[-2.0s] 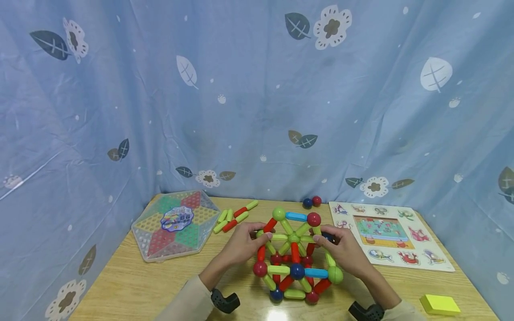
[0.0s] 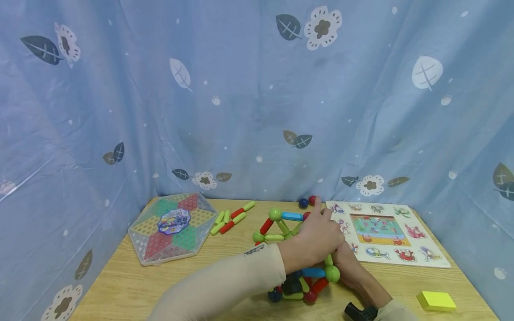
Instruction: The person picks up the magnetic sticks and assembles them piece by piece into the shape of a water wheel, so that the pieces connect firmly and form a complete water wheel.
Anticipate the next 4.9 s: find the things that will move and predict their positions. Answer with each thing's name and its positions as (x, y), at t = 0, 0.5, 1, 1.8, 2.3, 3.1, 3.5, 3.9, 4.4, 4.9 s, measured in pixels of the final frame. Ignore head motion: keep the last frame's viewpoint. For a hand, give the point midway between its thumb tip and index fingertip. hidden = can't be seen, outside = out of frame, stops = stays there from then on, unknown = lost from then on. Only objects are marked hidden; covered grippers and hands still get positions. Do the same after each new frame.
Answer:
left hand: (330, 248) (329, 246) (325, 242) (319, 237) (323, 237) (266, 255) (271, 260) (272, 257) (273, 249) (272, 249)

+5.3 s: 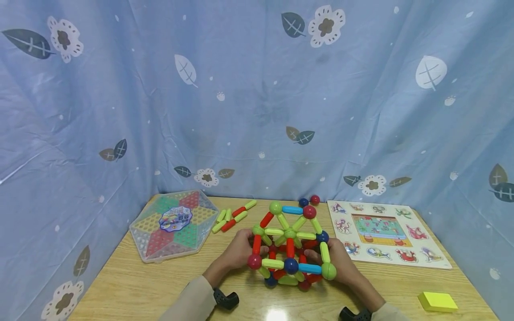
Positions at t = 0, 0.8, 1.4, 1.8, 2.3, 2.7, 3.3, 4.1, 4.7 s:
red magnetic stick: (228, 226) (228, 226) (228, 226) (228, 226) (228, 226) (227, 228) (226, 231) (245, 218) (306, 261)
left hand: (269, 243) (270, 224) (269, 225) (269, 225) (269, 226) (242, 218) (229, 231) (252, 223) (313, 264)
right hand: (308, 248) (316, 228) (316, 228) (316, 228) (316, 229) (327, 231) (324, 238) (322, 239) (321, 241)

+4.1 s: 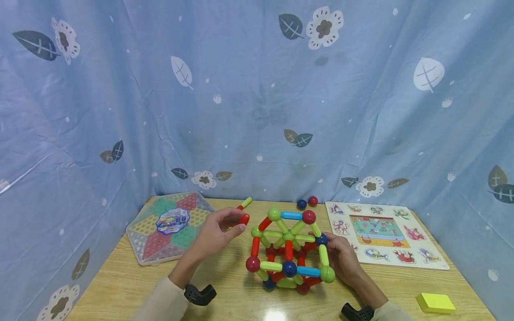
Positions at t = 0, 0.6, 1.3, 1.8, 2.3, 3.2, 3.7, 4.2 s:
red magnetic stick: (243, 220) (304, 263) (298, 261) stops
green magnetic stick: (239, 217) (239, 217) (233, 222) (231, 224) (235, 225) (272, 254) stops
left hand: (250, 225) (311, 266) (248, 234) (239, 223) (242, 228) (252, 224) (272, 247) (267, 243)
right hand: (320, 241) (319, 243) (319, 242) (319, 242) (318, 243) (319, 243) (324, 209) (312, 200)

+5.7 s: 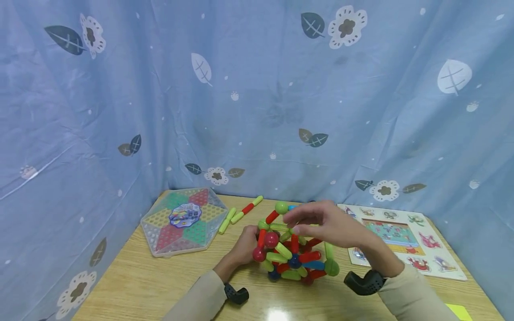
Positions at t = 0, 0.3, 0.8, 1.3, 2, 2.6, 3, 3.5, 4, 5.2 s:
dark blue magnetic ball: (313, 204) (313, 204) (313, 204) (316, 202) (326, 249) stops
green magnetic stick: (224, 226) (224, 226) (224, 226) (224, 226) (224, 226) (224, 226) (224, 226) (223, 228) hidden (245, 235)
left hand: (275, 243) (276, 242) (276, 242) (275, 242) (276, 243) (277, 240) (265, 235) (225, 230) (225, 235) (248, 240)
right hand: (293, 226) (339, 201) (323, 199) (317, 203) (331, 246) (336, 242) (345, 234) (322, 232) (321, 233) (323, 221)

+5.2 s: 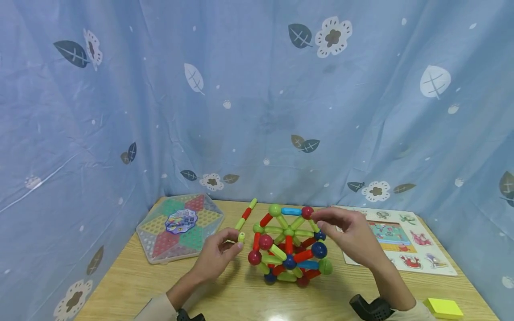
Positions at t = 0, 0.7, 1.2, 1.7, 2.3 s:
green magnetic stick: (241, 238) (257, 246) (263, 250) stops
green magnetic stick: (228, 217) (228, 217) (228, 217) (228, 217) (229, 246)
left hand: (245, 243) (260, 248) (267, 251) (245, 242) (230, 246)
right hand: (317, 221) (280, 257) (283, 257) (302, 233) (323, 222)

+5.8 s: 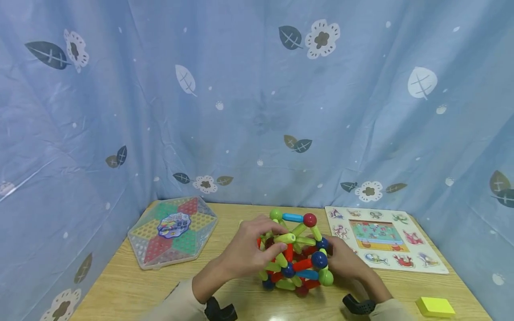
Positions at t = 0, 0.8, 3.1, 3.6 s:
dark blue magnetic ball: (319, 259) (309, 251) stops
green magnetic stick: (285, 238) (291, 249) stops
red magnetic stick: hidden hidden (301, 219) (312, 239)
left hand: (287, 242) (294, 252) (305, 218) (316, 217)

